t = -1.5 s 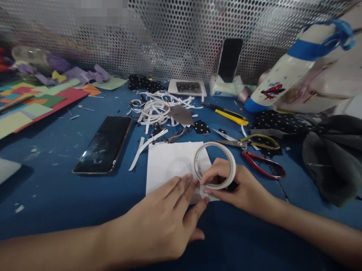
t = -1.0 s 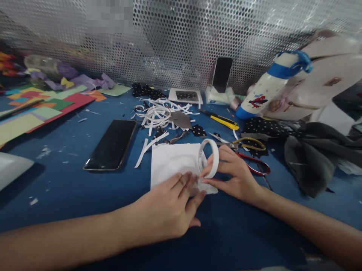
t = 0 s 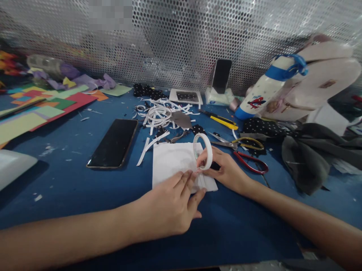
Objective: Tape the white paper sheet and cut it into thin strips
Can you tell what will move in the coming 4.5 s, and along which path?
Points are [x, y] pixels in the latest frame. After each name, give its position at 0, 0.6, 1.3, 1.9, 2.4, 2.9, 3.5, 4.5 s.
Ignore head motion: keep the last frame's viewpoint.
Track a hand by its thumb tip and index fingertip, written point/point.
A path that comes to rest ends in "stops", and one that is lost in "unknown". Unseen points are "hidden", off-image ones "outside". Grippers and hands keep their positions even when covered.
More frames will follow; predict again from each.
white tape roll: [203, 152] [203, 152] [196, 145] [197, 146] [199, 138] [196, 139] [198, 137] [198, 132]
left hand: [200, 214]/[204, 187] [200, 214]/[204, 188] [199, 209]/[204, 192] [198, 207]/[203, 192] [197, 198]/[203, 180] [197, 201]/[203, 180] stops
right hand: [198, 170]/[198, 168] [197, 168]/[198, 168] [197, 163]/[198, 162] [198, 161]/[196, 161] [196, 155]/[196, 154] [196, 155]/[194, 154] [196, 153]/[195, 152] [193, 148]/[194, 146]

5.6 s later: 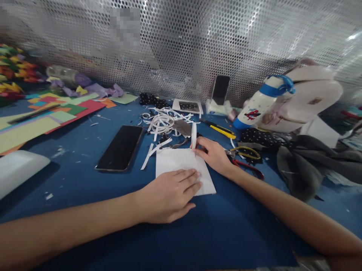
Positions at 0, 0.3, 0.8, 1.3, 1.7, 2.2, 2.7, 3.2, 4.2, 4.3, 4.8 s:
white tape roll: [194, 136] [192, 136] [194, 134] [190, 134] [191, 134] [189, 144] [191, 145] [190, 148] [186, 148] [182, 144] [177, 160]
white paper sheet: [183, 166] [183, 166] [184, 165] [183, 166] [183, 167] [182, 198] stops
scissors with red and yellow handles: [234, 153] [234, 153] [234, 153] [234, 153] [234, 153] [234, 153] [234, 153] [249, 163] [229, 169] [232, 167] [231, 150]
left hand: [195, 206]/[203, 185] [196, 206]/[203, 186] [195, 206]/[203, 186] [196, 206]/[202, 186] [196, 211]/[203, 190] [192, 177]/[204, 167] [190, 175]/[205, 163] [187, 179]/[207, 162] [187, 180]/[206, 155] [188, 180]/[205, 151] [189, 173]/[202, 160]
right hand: [193, 149]/[193, 149] [193, 150]/[193, 150] [194, 147]/[192, 146] [194, 147]/[191, 147] [194, 148]/[191, 148] [201, 159]/[194, 159] [243, 165]/[237, 153] [254, 173]/[255, 165] [232, 185]/[237, 169] [235, 188]/[238, 166] [231, 153]/[229, 147]

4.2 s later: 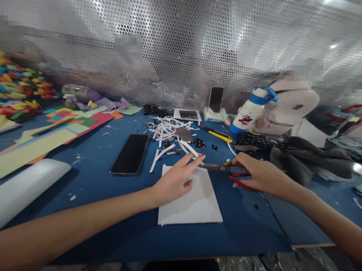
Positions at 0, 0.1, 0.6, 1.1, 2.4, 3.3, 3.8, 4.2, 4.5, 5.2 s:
white tape roll: [189, 151] [185, 148] [183, 161] [183, 157] [200, 148] [204, 145] [210, 140] [225, 136] [233, 131] [218, 156]
white paper sheet: [188, 196] [188, 196] [188, 196] [188, 196] [188, 196] [188, 196] [188, 196] [188, 196] [194, 193] [188, 176]
scissors with red and yellow handles: [227, 168] [229, 166] [227, 151] [230, 153] stops
left hand: [191, 180]/[207, 156] [192, 179]/[205, 153] [193, 172]/[203, 160] [195, 172]/[199, 171] [185, 147]/[183, 158] [192, 160]/[190, 159] [196, 165]/[192, 171] [197, 172]/[200, 151] [199, 222]/[212, 174] [202, 208]/[203, 181]
right hand: [231, 182]/[234, 168] [234, 185]/[236, 166] [228, 154]/[226, 149] [193, 170]/[187, 174] [210, 154]/[201, 163] [201, 156]/[193, 156] [202, 154]/[199, 152] [214, 141]/[215, 139] [220, 135]/[224, 132] [207, 169]/[208, 164]

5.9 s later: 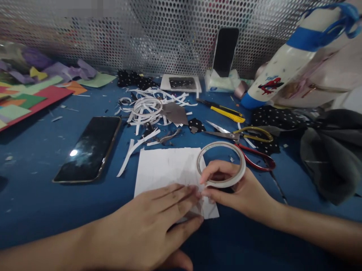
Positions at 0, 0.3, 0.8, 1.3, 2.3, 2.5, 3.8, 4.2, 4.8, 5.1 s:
white tape roll: [221, 165] [220, 164] [219, 164] [220, 164] [224, 170] [226, 177] [204, 157] stops
white paper sheet: [174, 178] [174, 179] [173, 179] [173, 180] [172, 181] [173, 182] [173, 188] [173, 188] [174, 181] [175, 181]
left hand: [195, 269]/[200, 218] outside/[202, 223] [197, 265]/[205, 221] [201, 262]/[206, 218] [205, 243]/[206, 218] [202, 246]/[205, 219] unknown
right hand: [201, 193]/[203, 185] [201, 192]/[202, 184] [200, 192]/[201, 184] [200, 192]/[201, 186] [202, 199]/[200, 194] [202, 199]/[198, 201] [204, 182]/[199, 180] [203, 183]/[198, 181] [199, 185]/[196, 180] [200, 184]/[196, 179]

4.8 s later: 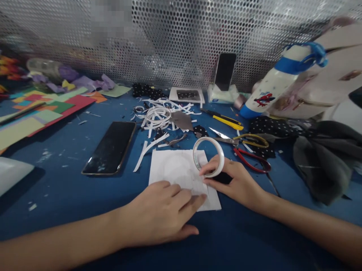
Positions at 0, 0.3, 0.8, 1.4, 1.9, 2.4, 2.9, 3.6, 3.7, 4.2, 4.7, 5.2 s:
white tape roll: [208, 157] [207, 158] [205, 152] [202, 150] [200, 143] [200, 138] [195, 135] [195, 134] [194, 133] [194, 134] stops
white paper sheet: [182, 177] [182, 177] [182, 176] [182, 176] [182, 176] [182, 176] [182, 175] [182, 175] [182, 175] [181, 181] [176, 176] [176, 181]
left hand: [195, 231]/[203, 198] [195, 233]/[204, 199] [196, 231]/[206, 200] [195, 230]/[206, 200] [195, 228]/[207, 200] [195, 229]/[207, 201] [196, 230]/[207, 202] [196, 228]/[207, 201] [196, 227]/[208, 201] [186, 176]/[191, 162] [183, 174]/[190, 163] [186, 173]/[194, 171]
right hand: [204, 181]/[202, 175] [204, 179]/[201, 175] [202, 172]/[200, 171] [198, 168]/[196, 164] [198, 160]/[196, 158] [197, 153]/[196, 154] [197, 151]/[196, 152] [198, 149]/[194, 150] [198, 149]/[194, 150] [200, 149]/[195, 149] stops

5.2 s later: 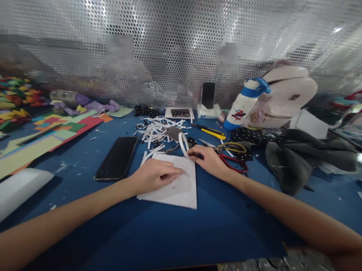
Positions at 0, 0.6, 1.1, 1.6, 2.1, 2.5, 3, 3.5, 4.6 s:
white tape roll: [184, 145] [181, 147] [179, 148] [178, 149] [177, 148] [176, 149] [169, 143] [169, 150] [189, 158]
white paper sheet: [171, 183] [168, 186] [167, 190] stops
scissors with red and yellow handles: [221, 148] [221, 148] [222, 150] [231, 172] [212, 169] [212, 168] [223, 161] [212, 155] [220, 154]
left hand: [177, 173]/[185, 173] [184, 160]/[195, 160] [178, 158]/[191, 160] [176, 158]/[190, 161] [176, 159]/[190, 161] [177, 160]/[193, 157] [172, 157]/[189, 146] [175, 158]/[188, 139] [188, 171]/[197, 157]
right hand: [191, 157]/[186, 157] [198, 161]/[193, 150] [234, 159]/[228, 150] [236, 178]/[242, 174] [214, 179]/[221, 174] [215, 181]/[220, 173] [226, 182]/[230, 164] [209, 158]/[202, 153] [188, 160]/[192, 162]

